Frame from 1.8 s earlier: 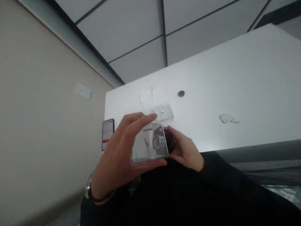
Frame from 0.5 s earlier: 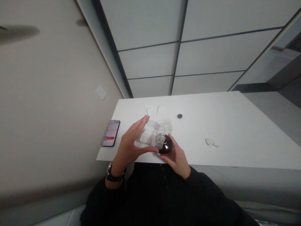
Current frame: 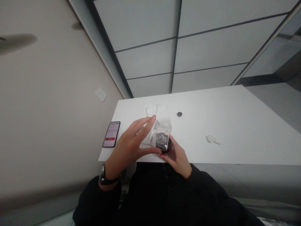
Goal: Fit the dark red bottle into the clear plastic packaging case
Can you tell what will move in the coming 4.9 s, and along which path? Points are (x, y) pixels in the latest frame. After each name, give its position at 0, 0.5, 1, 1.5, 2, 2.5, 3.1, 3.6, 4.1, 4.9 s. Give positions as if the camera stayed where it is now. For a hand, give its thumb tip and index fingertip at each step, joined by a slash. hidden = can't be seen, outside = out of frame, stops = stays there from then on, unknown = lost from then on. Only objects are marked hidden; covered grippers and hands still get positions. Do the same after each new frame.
clear square plastic bottle: hidden hidden hidden hidden hidden (131, 140) (144, 129) (144, 127) stops
clear square plastic bottle: (165, 124) (165, 124) (165, 124) (165, 124) (165, 124) (165, 124) (165, 124) (166, 124) (159, 120) (146, 145)
dark red bottle: (167, 146) (167, 149) (166, 147) (169, 145) (165, 145) (163, 144) (176, 144) (176, 143) (176, 143) (169, 142)
left hand: (162, 154)/(159, 117) (165, 150)/(171, 118) (167, 144)/(174, 118) (168, 142)/(176, 117) (161, 148)/(157, 113) (145, 144)/(137, 127) (151, 135)/(142, 118) (165, 132)/(168, 116) (164, 130)/(161, 106) (149, 153)/(139, 133)
right hand: (159, 156)/(166, 134) (159, 155)/(165, 134) (159, 155)/(165, 134) (158, 156)/(166, 133) (159, 155)/(166, 132) (161, 155)/(167, 134) (172, 152)/(181, 134) (172, 151)/(180, 133) (172, 151)/(180, 134) (166, 153)/(171, 132)

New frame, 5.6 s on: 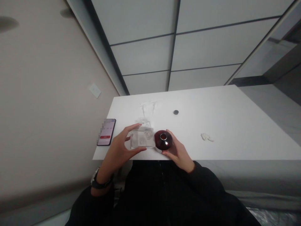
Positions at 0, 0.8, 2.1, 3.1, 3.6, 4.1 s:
clear square plastic bottle: (142, 138) (144, 136) (146, 136) (147, 135) stops
left hand: (146, 147)/(140, 126) (149, 146)/(148, 122) (151, 145)/(156, 123) (152, 143)/(158, 124) (151, 143)/(159, 124) (146, 140)/(156, 121)

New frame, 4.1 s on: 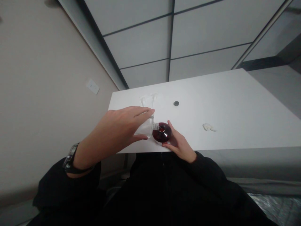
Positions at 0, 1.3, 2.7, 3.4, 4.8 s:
clear square plastic bottle: (145, 127) (149, 125) (153, 126) (157, 127) (160, 126)
left hand: (143, 133)/(152, 113) (143, 131)/(155, 114) (145, 131)/(158, 117) (150, 128)/(159, 120) (159, 134)/(167, 125)

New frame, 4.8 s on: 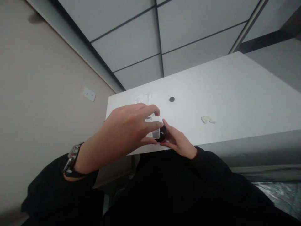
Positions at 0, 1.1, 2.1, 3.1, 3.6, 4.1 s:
clear square plastic bottle: (152, 127) (157, 129) (159, 128) (136, 145) (138, 145) (141, 139)
left hand: (153, 135)/(159, 125) (161, 134)/(162, 124) (165, 134)/(173, 119) (141, 156)/(123, 154) (142, 160)/(128, 145) (143, 149)/(129, 136)

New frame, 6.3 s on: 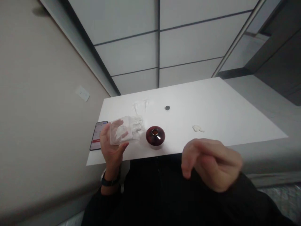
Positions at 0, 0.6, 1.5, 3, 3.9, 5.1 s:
clear square plastic bottle: (123, 130) (140, 128) (142, 127) (156, 123) (125, 119) (148, 121)
left hand: (129, 143)/(109, 123) (138, 142)/(130, 115) (145, 143)/(145, 111) (156, 137)/(169, 110) (128, 129)/(116, 112) (146, 131)/(138, 106)
right hand: (196, 145)/(178, 147) (176, 132)/(178, 145) (177, 135)/(180, 150) (178, 131)/(181, 147) (173, 121)/(174, 127) (151, 130)/(151, 110)

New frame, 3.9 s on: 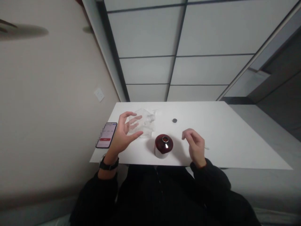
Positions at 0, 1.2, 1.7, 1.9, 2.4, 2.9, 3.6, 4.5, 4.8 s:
clear square plastic bottle: (142, 121) (156, 129) stops
dark red bottle: (164, 145) (164, 145) (169, 136) (171, 131) (176, 123) (172, 124) stops
small black bottle cap: (174, 121) (174, 121) (174, 121) (174, 121) (174, 121) (174, 121) (184, 116) (175, 120) (176, 120)
left hand: (143, 131)/(135, 114) (153, 138)/(150, 113) (153, 139)/(151, 114) (153, 138)/(149, 112) (154, 133)/(150, 111) (155, 130)/(150, 110) (151, 134)/(150, 113) stops
right hand: (184, 132)/(183, 138) (158, 138)/(160, 119) unknown

